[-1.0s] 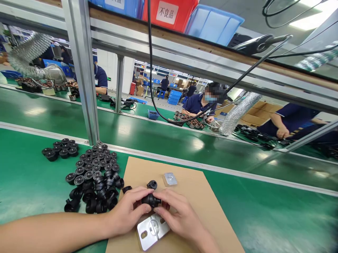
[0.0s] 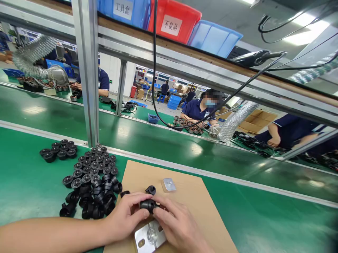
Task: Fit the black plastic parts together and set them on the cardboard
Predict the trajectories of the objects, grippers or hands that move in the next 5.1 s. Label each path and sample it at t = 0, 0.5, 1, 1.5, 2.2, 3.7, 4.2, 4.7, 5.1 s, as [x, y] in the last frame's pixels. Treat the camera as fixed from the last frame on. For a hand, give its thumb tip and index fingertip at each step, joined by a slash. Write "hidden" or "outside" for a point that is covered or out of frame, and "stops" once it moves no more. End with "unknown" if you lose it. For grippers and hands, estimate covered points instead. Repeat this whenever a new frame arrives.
black plastic two-piece assembly: [148, 205] [151, 210] [150, 207] [152, 203] [158, 196] [159, 193] stops
black plastic cap with spout: [125, 194] [125, 194] [125, 194] [125, 194] hidden [174, 187] [171, 183] [170, 186] [169, 191]
round black plastic housing: hidden hidden hidden hidden hidden hidden hidden [139, 210] [146, 215]
left hand: [147, 213]/[151, 197] [147, 217]/[154, 200] [145, 213]/[153, 193] [145, 209]/[149, 190] [121, 206]/[144, 181] [111, 170]/[122, 171] [111, 172]/[118, 171] [132, 211]/[138, 213] [142, 225]/[146, 216]
right hand: [161, 212]/[154, 211] [155, 216]/[153, 211] [158, 213]/[152, 202] [156, 213]/[154, 201] [165, 198]/[163, 189] [187, 183]/[176, 178] [177, 187]/[171, 179] [176, 197]/[172, 180] [169, 202]/[169, 188]

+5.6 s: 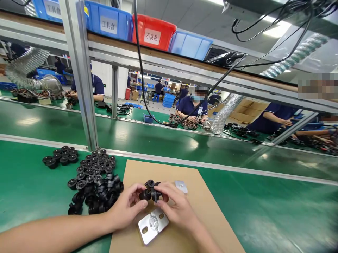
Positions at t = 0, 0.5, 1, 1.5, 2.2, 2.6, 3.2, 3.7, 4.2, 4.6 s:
black plastic cap with spout: [156, 195] [153, 196] [152, 199] [153, 199] [153, 199] [151, 198] [154, 200] [154, 202] [154, 198] [157, 193]
left hand: [148, 201]/[148, 194] [147, 202]/[149, 192] [148, 203]/[149, 193] [147, 204]/[150, 194] [149, 205]/[151, 195] [149, 201]/[150, 192] [149, 205]/[150, 194] [150, 209]/[151, 197] [148, 205]/[150, 191] [148, 198]/[153, 186]
right hand: [159, 199]/[154, 189] [154, 201]/[150, 191] [154, 202]/[149, 192] [152, 204]/[149, 195] [151, 208]/[150, 199] [157, 204]/[153, 200] [154, 207]/[151, 197] [154, 205]/[153, 202] [154, 207]/[150, 194] [158, 202]/[155, 189]

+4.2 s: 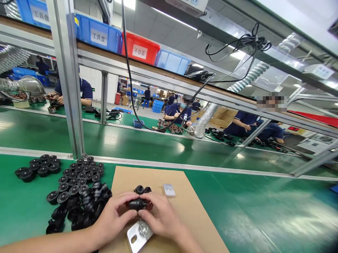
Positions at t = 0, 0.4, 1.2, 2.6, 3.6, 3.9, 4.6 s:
black plastic cap with spout: [144, 204] [146, 198] [150, 181] stops
round black plastic housing: [135, 204] [138, 198] [151, 185] stops
black plastic cap with spout: hidden hidden hidden [174, 170] [165, 176] [152, 184] [137, 199]
round black plastic housing: hidden hidden hidden [94, 160] [135, 212] [133, 204] [129, 201]
left hand: [137, 211]/[139, 197] [137, 204]/[141, 191] outside [104, 176]/[107, 173] [135, 219]/[135, 212] [136, 210]/[135, 202] [133, 206]/[136, 196]
right hand: [142, 212]/[139, 199] [146, 206]/[144, 194] [151, 185]/[150, 175] [179, 169]/[175, 165] [166, 177]/[163, 170] [154, 187]/[151, 179] [141, 205]/[137, 195]

